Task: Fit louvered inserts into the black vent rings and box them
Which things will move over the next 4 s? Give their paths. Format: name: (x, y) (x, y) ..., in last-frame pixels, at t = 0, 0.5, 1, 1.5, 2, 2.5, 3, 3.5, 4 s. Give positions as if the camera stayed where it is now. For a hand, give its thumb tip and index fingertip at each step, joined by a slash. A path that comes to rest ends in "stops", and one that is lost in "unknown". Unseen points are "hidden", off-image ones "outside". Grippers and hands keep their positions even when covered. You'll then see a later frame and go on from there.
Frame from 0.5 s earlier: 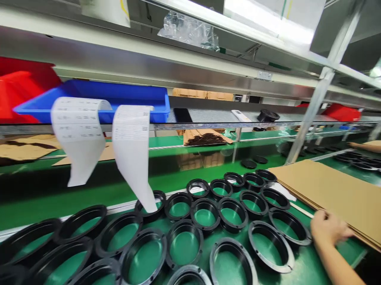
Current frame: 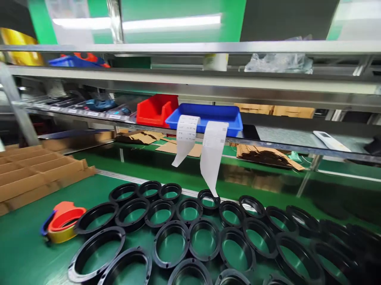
white label strip with QR codes: (213, 154) (213, 154) (212, 151) (207, 159) (211, 148) (217, 144) (226, 132) (223, 135) (223, 135)
white weight label strip: (185, 139) (185, 139) (185, 139) (185, 139) (185, 139) (185, 139) (185, 139) (185, 149) (183, 146)

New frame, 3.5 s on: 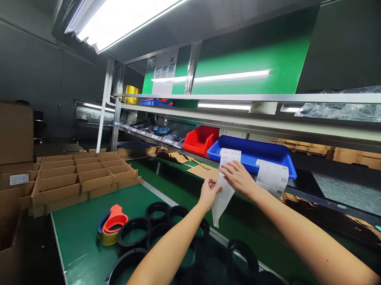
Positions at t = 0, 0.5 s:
left hand: (222, 185)/(218, 182) (214, 180)/(218, 180)
right hand: (225, 175)/(220, 171) (214, 174)/(215, 177)

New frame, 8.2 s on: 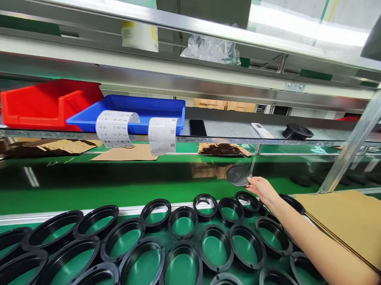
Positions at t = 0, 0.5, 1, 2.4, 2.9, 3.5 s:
round black louvered insert: (239, 176) (248, 257) outside outside outside outside
right hand: (243, 176)/(248, 182) outside/(265, 280) outside outside outside/(278, 252) outside/(282, 276)

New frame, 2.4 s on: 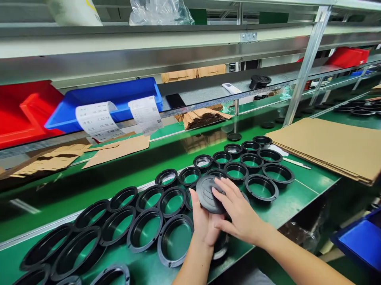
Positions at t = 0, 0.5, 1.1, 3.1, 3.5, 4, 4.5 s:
round black louvered insert: (212, 194) (258, 179) (261, 191) hidden hidden (269, 197) hidden
round black louvered insert: hidden hidden hidden (199, 154) (197, 194) (214, 202) (217, 199)
left hand: (195, 190)/(215, 184) (221, 193)/(220, 183) (230, 198)/(232, 194) (198, 192)/(190, 183) (175, 192)/(199, 181) (190, 191)/(212, 183) (193, 188)/(222, 183)
right hand: (214, 223)/(212, 191) (249, 190)/(252, 165) (253, 199)/(258, 180) (207, 153)/(205, 154) (213, 198)/(206, 199) (227, 180)/(216, 186) (233, 178)/(221, 185)

